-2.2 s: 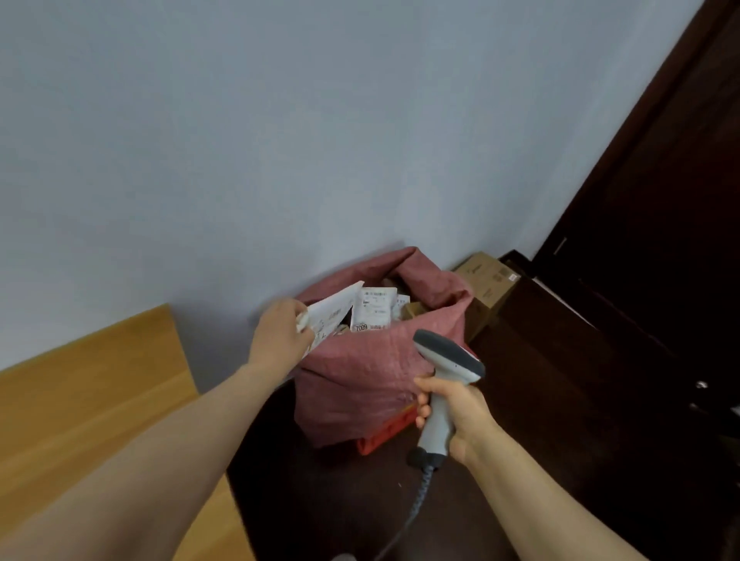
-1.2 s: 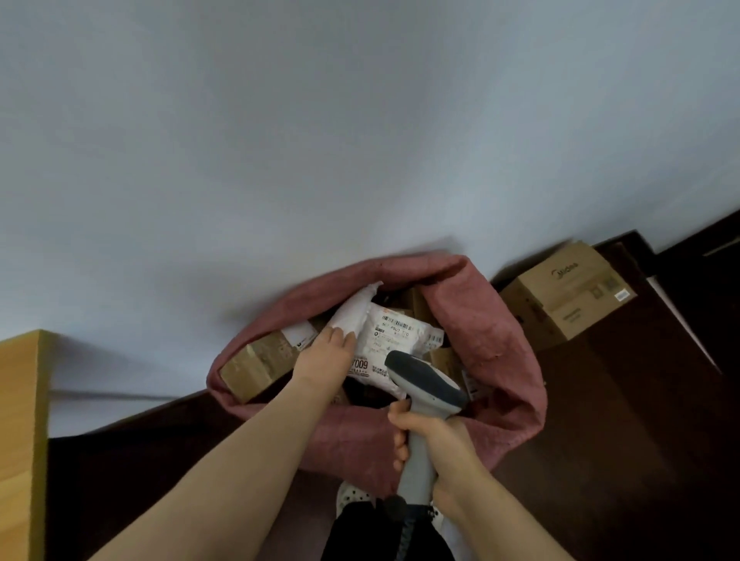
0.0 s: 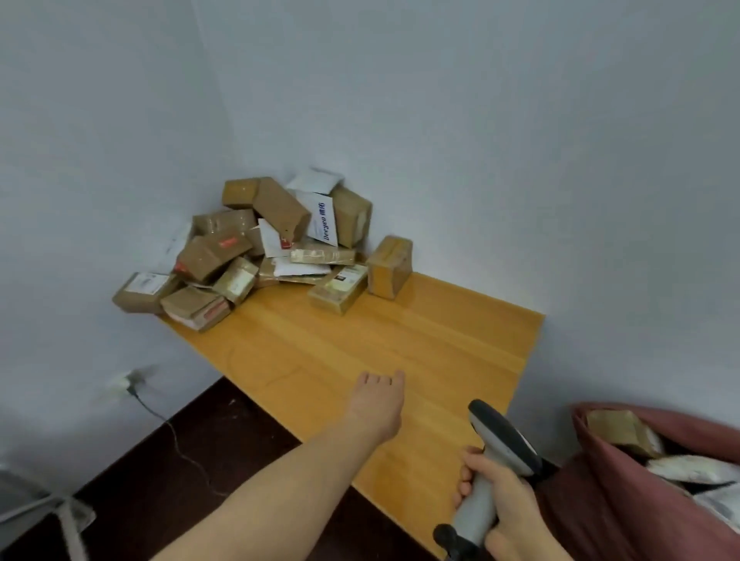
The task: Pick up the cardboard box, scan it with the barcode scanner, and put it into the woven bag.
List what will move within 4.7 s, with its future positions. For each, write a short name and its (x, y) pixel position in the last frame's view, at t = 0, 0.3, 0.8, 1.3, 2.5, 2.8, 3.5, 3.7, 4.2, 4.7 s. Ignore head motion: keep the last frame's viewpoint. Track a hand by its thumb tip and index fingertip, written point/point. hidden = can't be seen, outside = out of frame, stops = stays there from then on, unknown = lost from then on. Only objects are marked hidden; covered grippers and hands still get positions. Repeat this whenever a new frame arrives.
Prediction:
gray barcode scanner: (495, 463) (344, 367) (270, 300) (273, 269) (286, 374) (286, 371) (264, 344) (272, 351) (309, 355) (283, 335)
cardboard box with red sticker and blue-white label: (220, 249) (220, 249) (220, 249) (219, 246) (275, 326) (282, 339) (278, 341) (278, 342) (287, 345) (287, 326)
left hand: (395, 402)/(400, 360) (252, 357)/(253, 318) (200, 291)/(196, 265) (218, 264)/(211, 224) (229, 374)/(261, 345) (257, 321)/(257, 303) (248, 333)/(262, 332) (260, 328)/(269, 308) (258, 330)/(269, 297) (257, 332)/(264, 329)
right hand: (454, 461)/(457, 462) (317, 367)/(318, 367) (252, 303)/(252, 301) (257, 272)/(258, 269) (278, 363)/(275, 365) (273, 364)/(272, 364) (243, 339)/(256, 338) (250, 347)/(266, 346) (289, 352)/(303, 352) (262, 333)/(277, 330)

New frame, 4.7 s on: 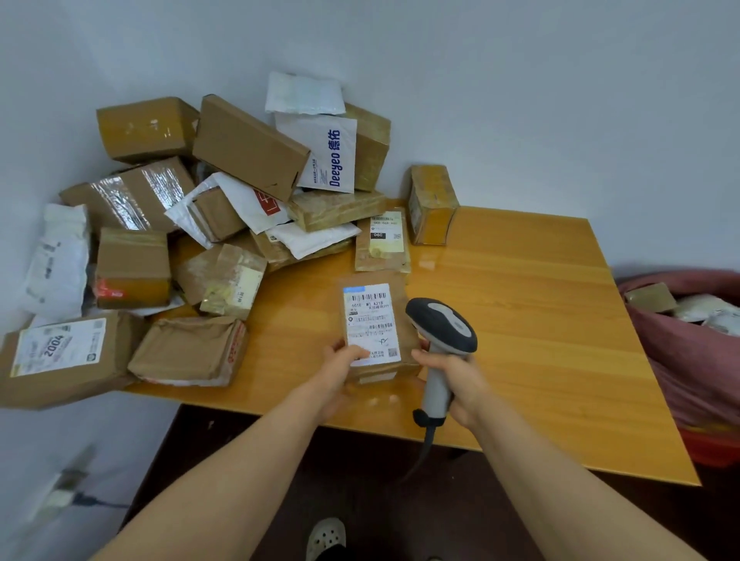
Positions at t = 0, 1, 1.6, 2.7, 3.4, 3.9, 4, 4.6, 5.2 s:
gray barcode scanner: (441, 348) (466, 290) (476, 291) outside outside outside outside outside outside
cardboard box with red sticker and blue-white label: (376, 326) (339, 187) (361, 197) outside outside outside outside outside outside
left hand: (369, 356)/(354, 345) (347, 254)/(310, 222) (361, 261)/(330, 232) outside/(738, 302) outside outside outside outside outside
right hand: (406, 358)/(414, 344) (411, 299)/(431, 310) (419, 303)/(439, 311) outside outside outside outside outside outside

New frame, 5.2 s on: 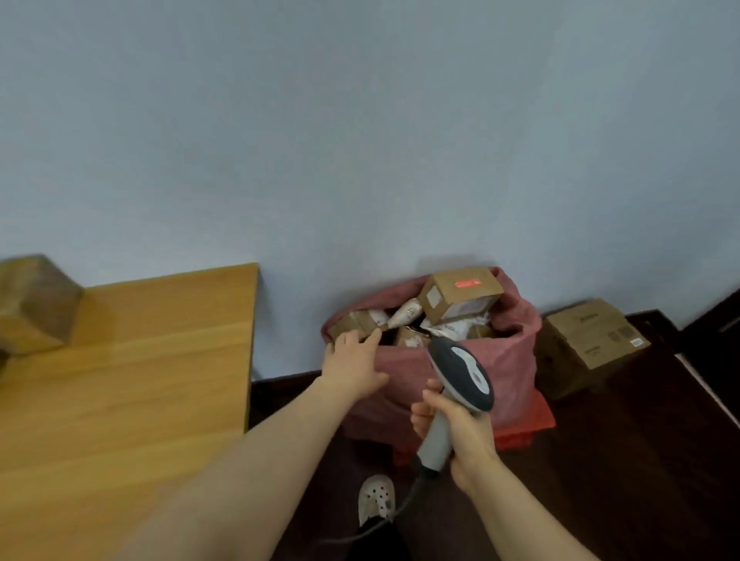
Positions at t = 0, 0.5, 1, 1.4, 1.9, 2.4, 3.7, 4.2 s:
gray barcode scanner: (456, 393) (21, 494) outside outside outside outside outside outside
left hand: (389, 374)/(377, 324) outside outside outside outside outside outside outside
right hand: (420, 400)/(422, 392) outside outside outside outside outside outside outside

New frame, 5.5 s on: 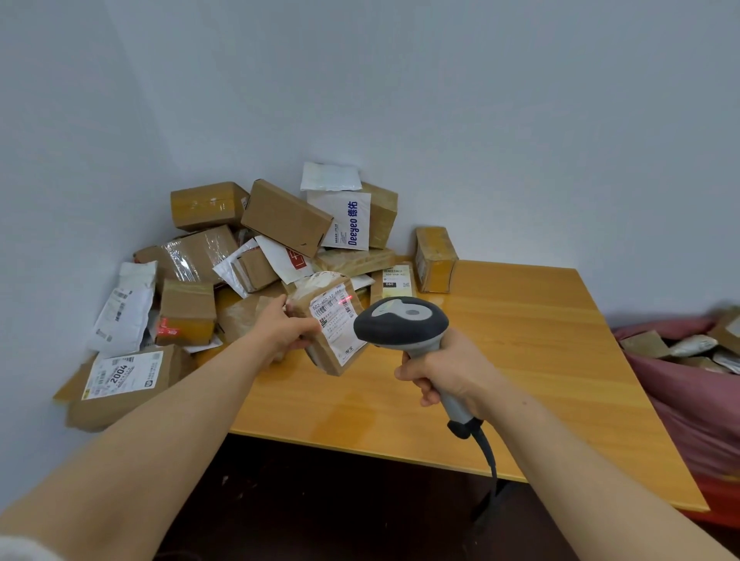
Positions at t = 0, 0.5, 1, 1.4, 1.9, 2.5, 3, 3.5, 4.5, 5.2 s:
gray barcode scanner: (416, 344) (422, 339) (477, 329) (686, 414) outside outside outside outside (725, 405) (374, 326)
flat cardboard box with red-printed white tape: (330, 320) (333, 319) (375, 323) (574, 382) outside (737, 340) outside outside outside outside
left hand: (321, 331)/(306, 302) (325, 329)/(311, 299) (362, 316)/(352, 304) (564, 352)/(556, 359) outside outside/(722, 316) outside outside (647, 375)/(627, 331) (296, 391)/(256, 367)
right hand: (399, 378)/(413, 374) (404, 371)/(419, 369) (448, 350)/(455, 352) (642, 404)/(648, 404) outside outside outside outside (714, 435)/(715, 426) (356, 345)/(360, 343)

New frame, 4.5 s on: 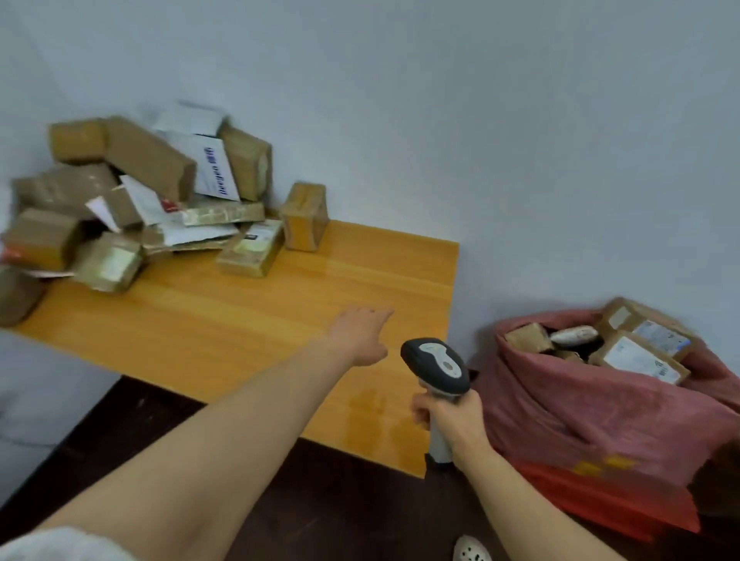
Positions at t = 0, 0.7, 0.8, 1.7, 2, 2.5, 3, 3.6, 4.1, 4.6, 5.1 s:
gray barcode scanner: (438, 381) (145, 263) (120, 258) (22, 264) (33, 249) (110, 251) (137, 242) (128, 243) (270, 298) (526, 382) (668, 403)
cardboard box with 2004 label: (16, 295) (16, 295) (16, 295) (17, 308) (13, 279) (119, 228) (159, 220) (159, 217) (264, 271) (464, 318) (553, 305)
left hand: (385, 342)/(392, 299) (63, 312)/(40, 286) (31, 314)/(6, 294) outside outside (47, 216)/(33, 192) (99, 204)/(86, 174) (106, 199)/(99, 170) (220, 238)/(228, 245) (435, 293)/(432, 294) (551, 297)/(534, 277)
right hand: (415, 406)/(417, 398) (123, 278)/(124, 276) (99, 274)/(100, 269) outside/(16, 269) (2, 260)/(24, 254) (86, 272)/(92, 270) (119, 266)/(115, 264) (113, 266)/(106, 264) (251, 284)/(265, 285) (494, 365)/(506, 367) (628, 391)/(643, 397)

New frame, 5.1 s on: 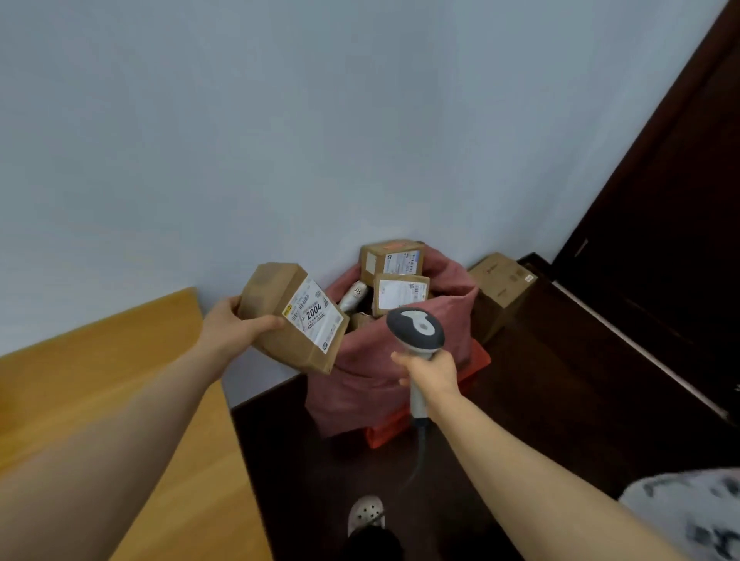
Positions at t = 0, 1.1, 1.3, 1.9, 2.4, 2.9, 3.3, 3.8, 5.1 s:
gray barcode scanner: (417, 345) (455, 303) (462, 301) (439, 284) (416, 296) (407, 291) (403, 296) (422, 294) (458, 236)
cardboard box with 2004 label: (295, 317) (397, 292) (399, 302) (383, 355) stops
pink woven bag: (382, 347) (382, 347) (382, 347) (389, 342) (390, 359) (376, 340) (374, 342) (373, 346) (392, 336)
left hand: (282, 320)/(258, 304) (403, 256)/(390, 228) (407, 274)/(408, 242) (361, 295)/(360, 290) (317, 328)/(303, 335) (297, 283)/(304, 295) (304, 289)/(303, 302) (303, 295)/(304, 303) (348, 260)/(341, 270)
right hand: (390, 356)/(402, 352) (445, 318)/(450, 308) (450, 319)/(454, 309) (427, 299)/(431, 294) (407, 310)/(410, 300) (395, 302)/(400, 296) (392, 310)/(396, 305) (405, 306)/(411, 297) (445, 228)/(440, 229)

